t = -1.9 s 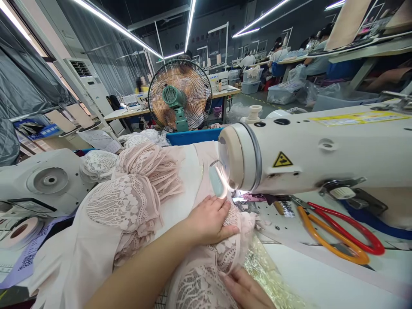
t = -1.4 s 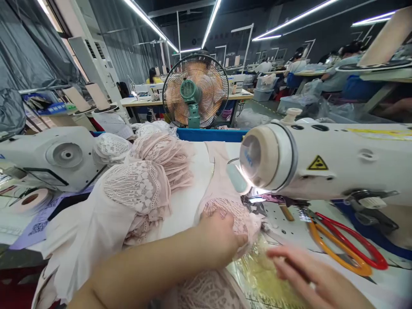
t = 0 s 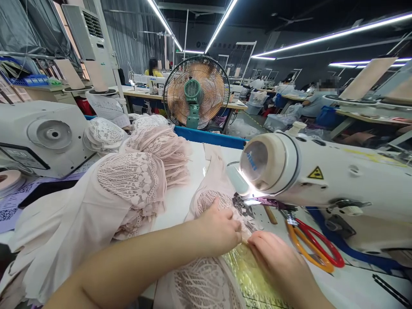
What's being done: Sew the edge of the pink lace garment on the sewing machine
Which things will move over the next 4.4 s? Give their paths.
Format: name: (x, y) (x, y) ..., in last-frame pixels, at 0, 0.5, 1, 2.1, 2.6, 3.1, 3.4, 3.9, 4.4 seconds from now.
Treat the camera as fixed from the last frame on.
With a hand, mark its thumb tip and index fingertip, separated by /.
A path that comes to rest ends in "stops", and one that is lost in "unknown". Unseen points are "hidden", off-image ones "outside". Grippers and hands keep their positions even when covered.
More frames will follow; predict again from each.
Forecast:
pink lace bra garment: (209, 240) (208, 228) (207, 223) (206, 220) (208, 215) (210, 214) (212, 215) stops
left hand: (231, 242)/(233, 240) (229, 227)/(236, 225) (232, 226)/(236, 224) (223, 214)/(234, 213) (229, 215)/(228, 214) (225, 196)/(224, 201) (214, 211)/(226, 202) (226, 227)/(230, 224) (227, 227)/(231, 222)
right hand: (251, 244)/(253, 250) (255, 230)/(246, 233) (253, 227)/(239, 215) (268, 230)/(256, 222) (270, 235)/(259, 229) unknown

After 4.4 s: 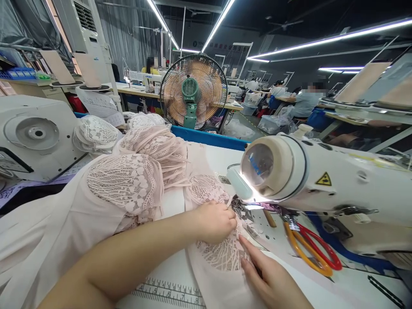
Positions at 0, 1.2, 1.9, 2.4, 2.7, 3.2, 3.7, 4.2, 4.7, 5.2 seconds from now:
pink lace bra garment: (214, 220) (212, 214) (219, 209) (215, 199) (218, 195) (218, 191) (217, 193) (217, 190) (215, 181) (213, 171)
left hand: (227, 233)/(231, 227) (239, 232)/(229, 217) (228, 266)/(229, 220) (220, 238)/(221, 198) (217, 225)/(219, 192) (215, 206)/(217, 180) (252, 277)/(243, 253) (238, 264)/(239, 244) (225, 237)/(231, 232) (224, 221)/(230, 220)
right hand: (244, 257)/(236, 236) (243, 238)/(238, 221) (253, 254)/(238, 242) (249, 240)/(236, 225) (248, 238)/(235, 223) (249, 240)/(235, 228) (261, 271)/(249, 270) (260, 263)/(244, 252) (252, 246)/(239, 230) (248, 240)/(236, 223)

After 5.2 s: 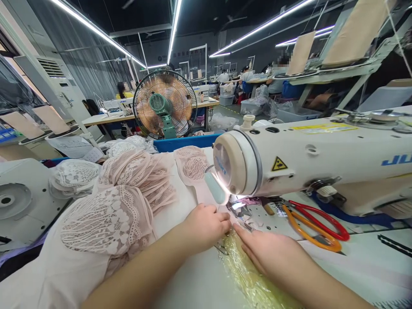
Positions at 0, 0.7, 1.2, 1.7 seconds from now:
left hand: (220, 229)/(227, 225) (214, 218)/(222, 213) (195, 194)/(199, 188) (192, 196)/(195, 187)
right hand: (250, 241)/(235, 225) (257, 261)/(245, 244) unknown

